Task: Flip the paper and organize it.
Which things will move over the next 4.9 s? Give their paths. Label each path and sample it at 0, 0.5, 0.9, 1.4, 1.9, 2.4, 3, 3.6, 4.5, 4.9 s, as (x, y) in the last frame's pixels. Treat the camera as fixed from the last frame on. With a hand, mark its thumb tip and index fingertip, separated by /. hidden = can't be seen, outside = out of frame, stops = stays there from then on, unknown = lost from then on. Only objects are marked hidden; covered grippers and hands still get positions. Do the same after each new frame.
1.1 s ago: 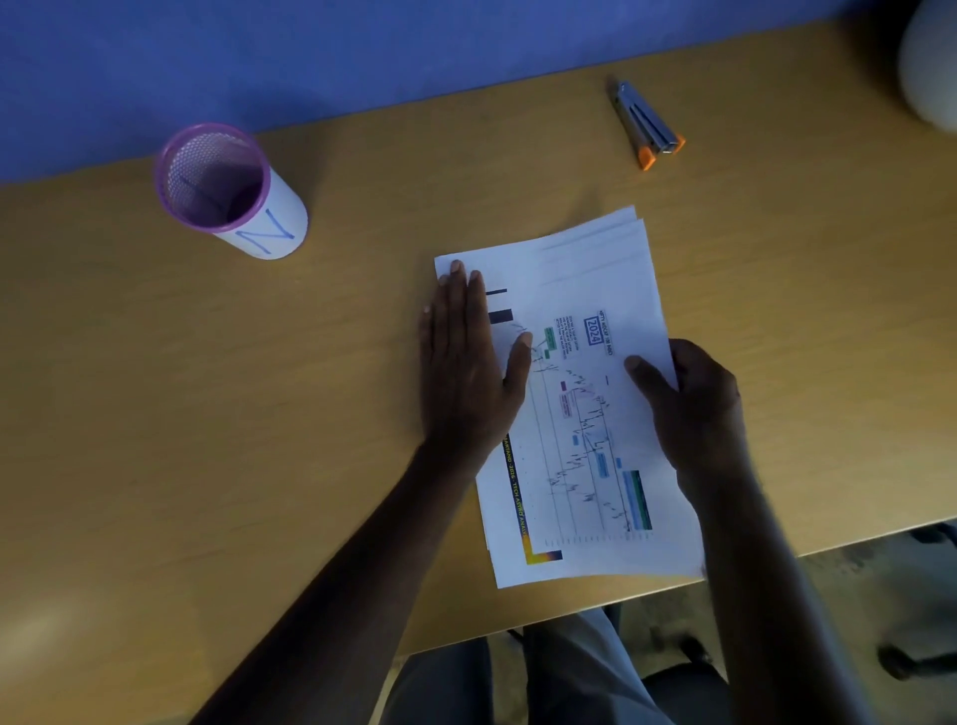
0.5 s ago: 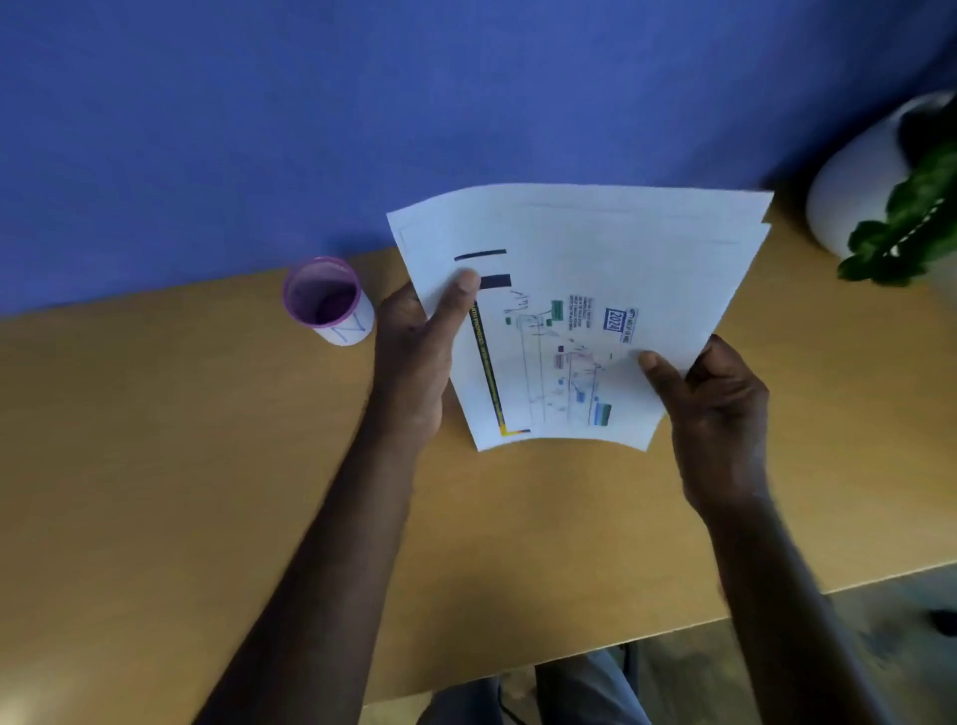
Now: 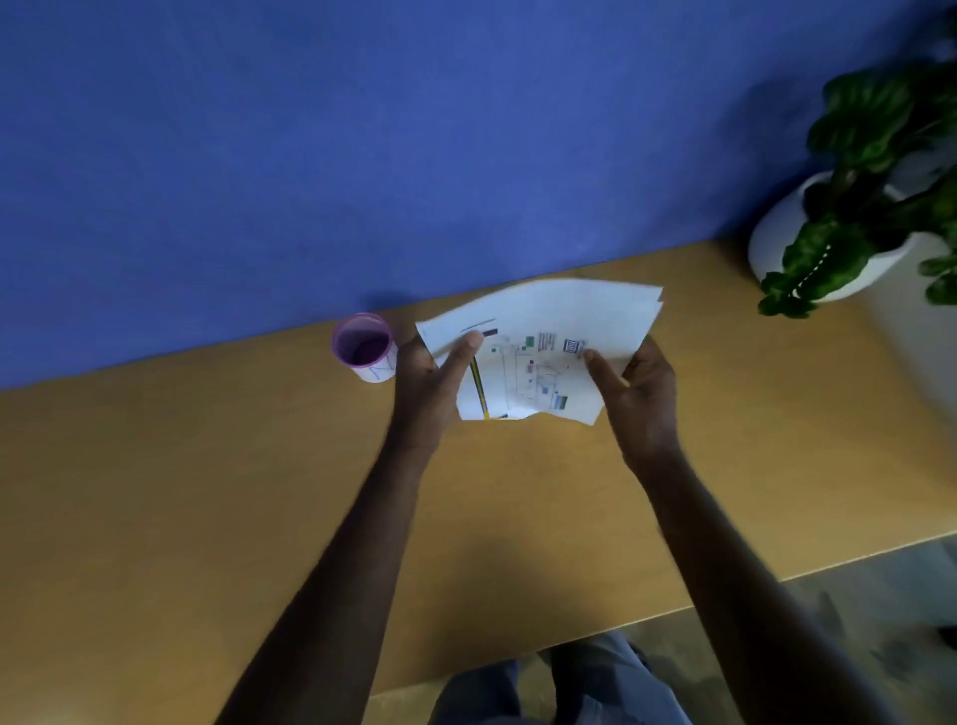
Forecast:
stack of printed papers: (535, 353) (537, 355) (533, 359) (525, 359) (512, 407) (504, 399) (507, 404) (511, 402) (511, 410) (507, 411)
small orange and silver stapler: (600, 294) (600, 294) (600, 294) (600, 294) (600, 294) (600, 294) (618, 283) (545, 294) (517, 323) (521, 327)
left hand: (473, 330)/(482, 313) (474, 340)/(483, 323) (475, 357)/(480, 338) (466, 346)/(475, 336) (453, 338)/(463, 347) (460, 336)/(456, 354) (465, 336)/(465, 360) (485, 331)/(496, 345) (496, 335)/(500, 346) (497, 335)/(500, 344)
right hand: (592, 351)/(598, 326) (582, 362)/(595, 332) (579, 377)/(583, 343) (579, 373)/(583, 349) (561, 402)/(564, 391) (600, 321)/(629, 302) (599, 289)/(619, 281) (528, 297)/(537, 290) (503, 333)/(504, 312) (504, 341)/(508, 321)

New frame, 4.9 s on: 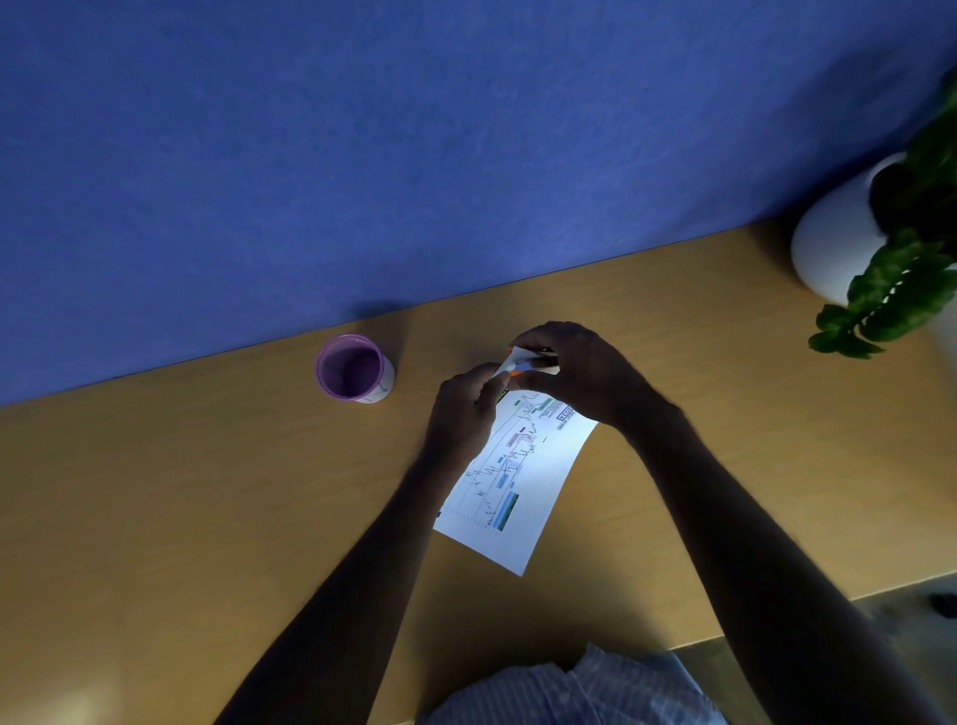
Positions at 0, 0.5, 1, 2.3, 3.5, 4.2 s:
stack of printed papers: (516, 457) (518, 458) (520, 457) (514, 440) (518, 462) (512, 427)
small orange and silver stapler: (532, 366) (534, 369) (537, 365) (617, 293) (625, 317) (625, 317)
left hand: (504, 372)/(508, 376) (510, 373)/(510, 372) (513, 380)/(509, 393) (483, 376)/(487, 388) (468, 482)/(476, 475) (464, 489)/(466, 499)
right hand: (512, 380)/(517, 352) (515, 381)/(526, 357) (522, 373)/(527, 352) (619, 310)/(632, 279) (601, 512)/(593, 495) (600, 459)/(585, 429)

